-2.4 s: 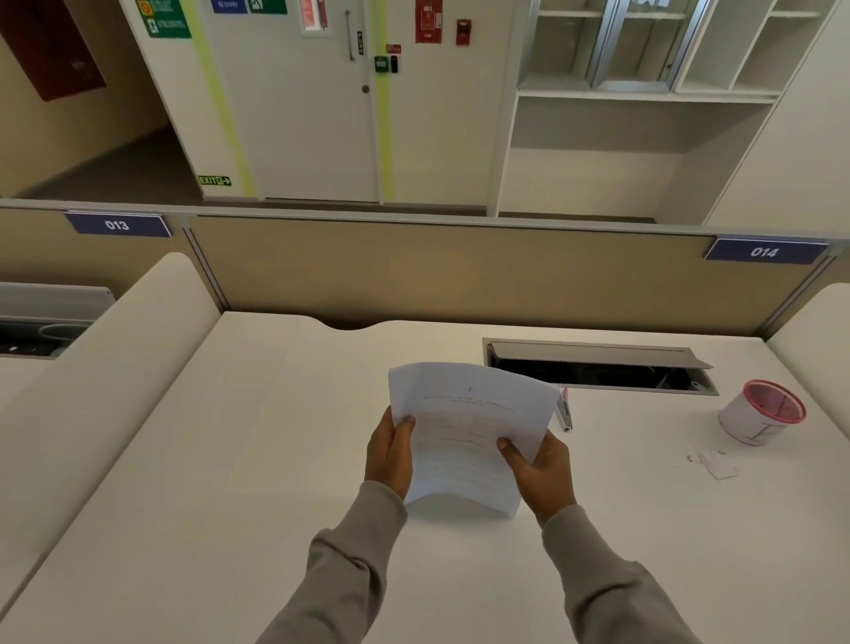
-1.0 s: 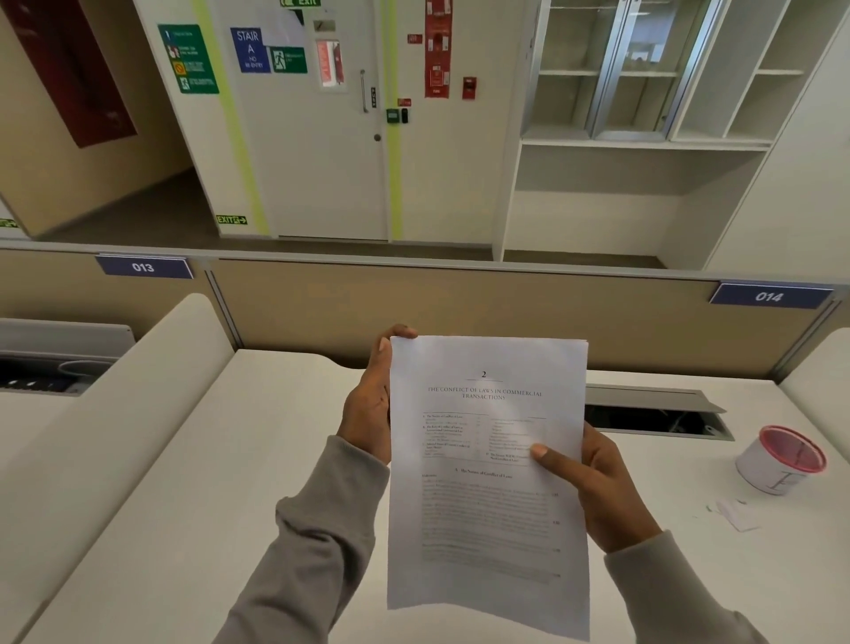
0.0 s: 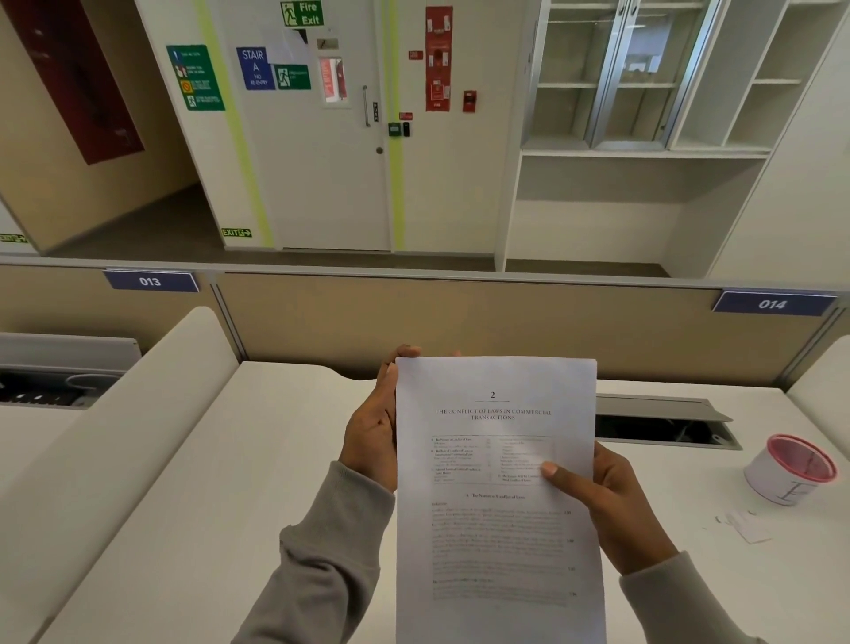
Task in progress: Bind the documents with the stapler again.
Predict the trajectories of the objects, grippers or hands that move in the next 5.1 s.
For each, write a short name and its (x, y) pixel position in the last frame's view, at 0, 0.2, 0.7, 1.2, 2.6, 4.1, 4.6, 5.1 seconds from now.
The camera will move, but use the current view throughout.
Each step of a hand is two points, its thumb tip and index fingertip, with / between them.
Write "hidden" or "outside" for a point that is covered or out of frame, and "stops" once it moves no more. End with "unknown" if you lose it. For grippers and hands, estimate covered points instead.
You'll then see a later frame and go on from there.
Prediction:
stack of printed documents: (497, 502) (498, 502) (510, 486) (503, 474) (471, 424) (452, 473) (424, 497) (409, 502)
metal stapler with pink tips: hidden hidden hidden hidden (578, 453) (541, 395) (546, 420) (548, 428)
left hand: (400, 367)/(428, 360) (398, 368)/(429, 360) (437, 408)/(444, 392) (438, 407)/(449, 409) (429, 382)/(434, 383) (453, 384)/(461, 392) (462, 409)/(475, 416) (468, 413)/(479, 412)
right hand: (547, 466)/(543, 448) (547, 467)/(544, 450) (556, 461)/(555, 445) (542, 457)/(543, 443) (571, 441)/(579, 452) (508, 398)/(503, 371) (513, 440)/(504, 418) (518, 448)/(507, 428)

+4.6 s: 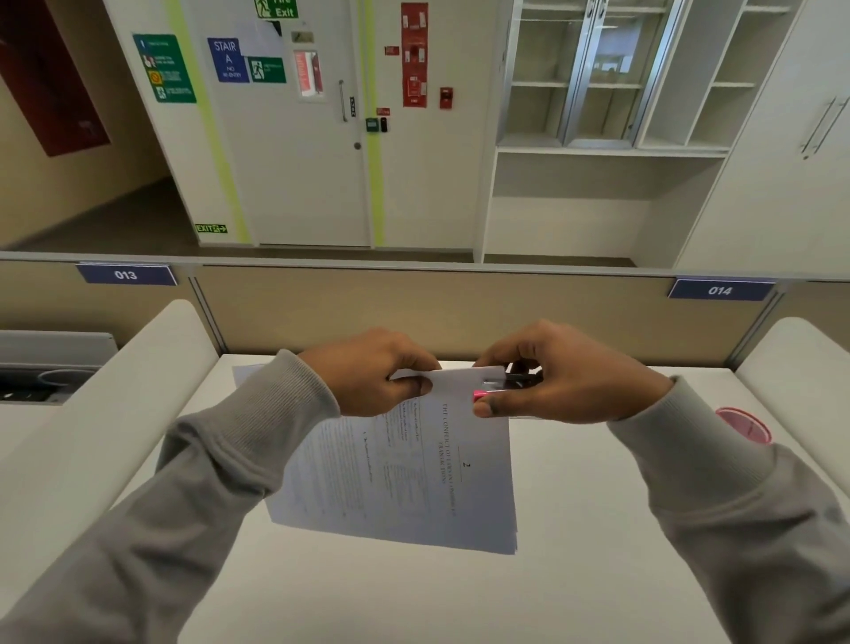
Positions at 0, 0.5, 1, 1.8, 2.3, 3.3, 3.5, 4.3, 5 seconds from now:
stack of printed documents: (398, 458) (384, 464) (388, 468) (398, 449) (445, 418) (439, 387) (440, 387) (446, 383) (448, 407)
metal stapler with pink tips: (505, 385) (506, 392) (510, 394) (521, 352) (552, 418) (538, 451) (538, 452) (543, 464) (543, 464)
left hand: (432, 379)/(444, 387) (437, 383)/(448, 383) (441, 387)/(454, 387) (429, 371)/(438, 375) (411, 346)/(424, 353) (387, 364)/(398, 358) (387, 364)/(398, 359) (380, 354)/(393, 351) (374, 324)/(379, 319)
right hand: (474, 401)/(468, 384) (479, 408)/(471, 393) (483, 412)/(474, 402) (504, 357)/(488, 348) (534, 378)/(529, 396) (529, 436)/(538, 447) (525, 447)/(539, 453) (528, 344)/(498, 357) (506, 392)/(502, 372)

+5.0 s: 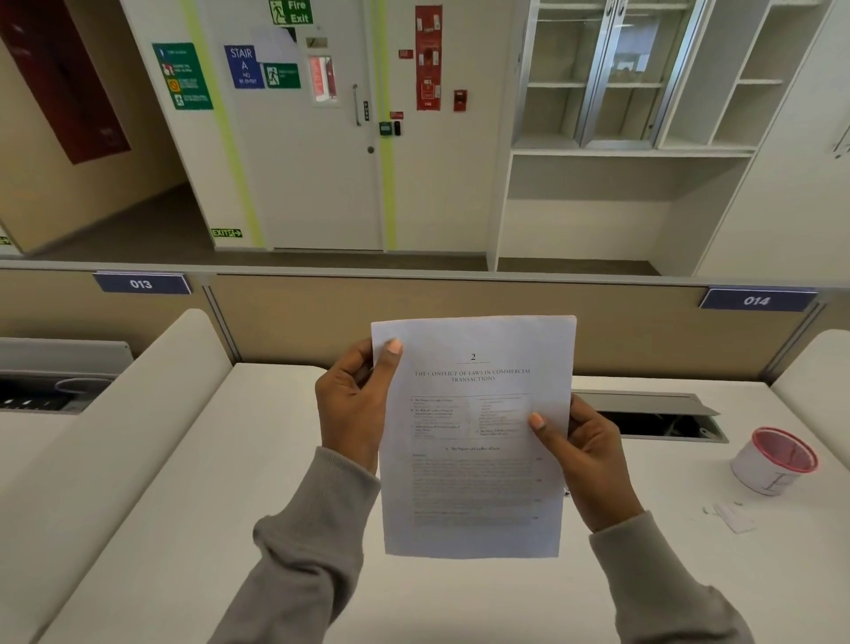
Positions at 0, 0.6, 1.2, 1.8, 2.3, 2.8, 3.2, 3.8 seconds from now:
stack of printed documents: (473, 436) (474, 449) (484, 412) (459, 377) (452, 426) (450, 433) (451, 430) (450, 424)
left hand: (394, 346)/(398, 340) (388, 357)/(389, 349) (416, 404)/(422, 395) (409, 390)/(416, 389) (414, 452)/(415, 440) (419, 450)/(405, 441) (430, 486)/(396, 450) (427, 476)/(394, 445)
right hand: (535, 419)/(530, 396) (536, 425)/(533, 405) (545, 389)/(542, 373) (509, 407)/(508, 400) (490, 444)/(489, 438) (480, 446)/(496, 439) (482, 491)/(499, 455) (481, 478)/(497, 449)

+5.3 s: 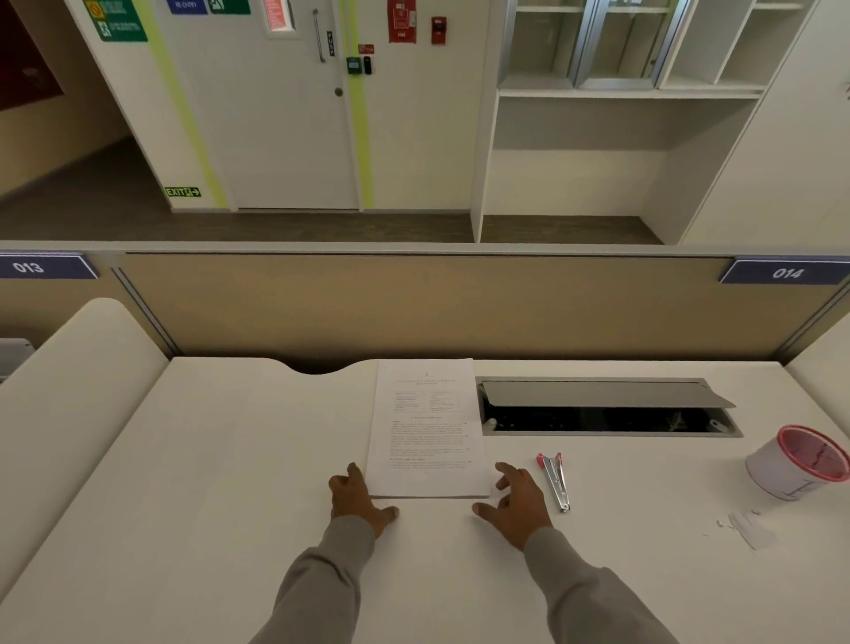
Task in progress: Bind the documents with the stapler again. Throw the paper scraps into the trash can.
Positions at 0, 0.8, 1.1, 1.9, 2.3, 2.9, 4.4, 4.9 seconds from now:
left hand: (397, 505)/(349, 463) (563, 481)/(538, 448) (645, 513)/(622, 471) (674, 532)/(653, 490) (668, 530)/(650, 492) stops
right hand: (473, 506)/(495, 465) (635, 549)/(652, 529) (704, 594)/(730, 571) (718, 560)/(806, 573) (751, 539)/(812, 544) (730, 503)/(755, 476) (748, 530)/(788, 512) (739, 527)/(761, 509)

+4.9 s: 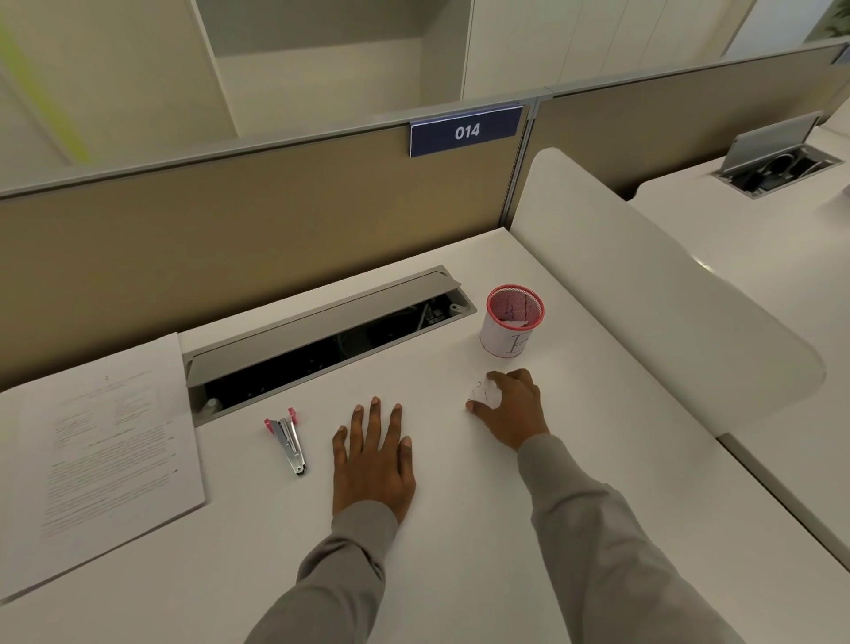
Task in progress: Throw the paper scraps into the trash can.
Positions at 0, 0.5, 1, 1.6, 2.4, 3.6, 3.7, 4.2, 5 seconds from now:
white paper scrap: (487, 393) (489, 397) (523, 308) (507, 313) (507, 313) (507, 313) (507, 313) (507, 313) hidden
pinch of tiny scraps: (470, 403) (470, 403) (470, 403) (470, 403) (473, 395) (470, 405) (470, 405) (502, 343) (520, 290)
right hand: (470, 403)/(489, 376) (485, 406)/(488, 397) (525, 312)/(535, 302) (502, 386)/(546, 374) (461, 399)/(480, 366) (488, 412)/(483, 417) (480, 407)/(474, 410) (500, 352)/(500, 339) (529, 294)/(515, 292)

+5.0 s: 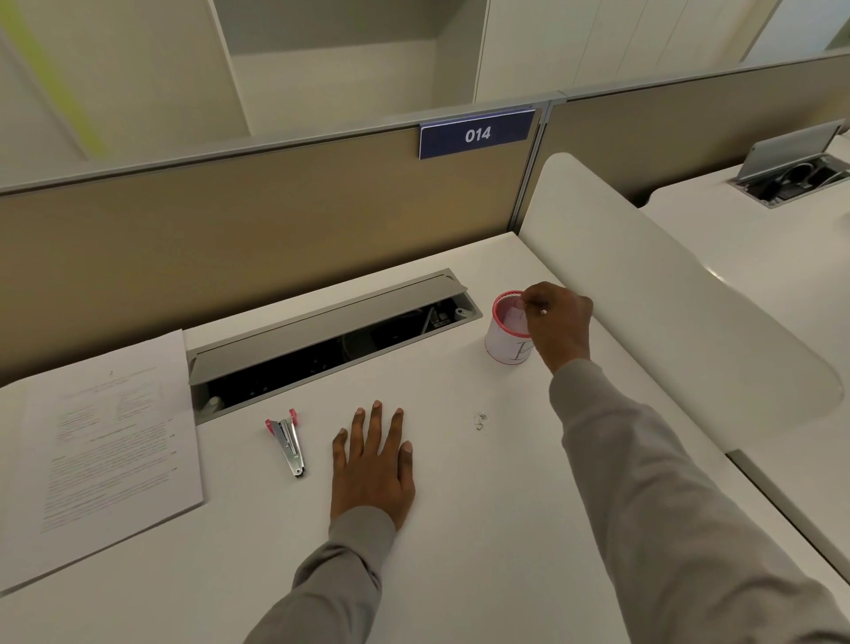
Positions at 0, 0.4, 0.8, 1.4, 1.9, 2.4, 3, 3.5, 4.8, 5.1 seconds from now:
pinch of tiny scraps: (479, 421) (479, 421) (479, 421) (479, 421) (479, 421) (475, 414) (470, 405) hidden (526, 301) (526, 298)
right hand: (536, 301)/(522, 299) (512, 344)/(515, 338) (493, 411)/(532, 382) (441, 465)/(508, 445) (434, 438)/(502, 410) (461, 399)/(503, 371) (439, 415)/(493, 395) (484, 460)/(469, 446) (531, 301)/(526, 295) (546, 303)/(526, 299)

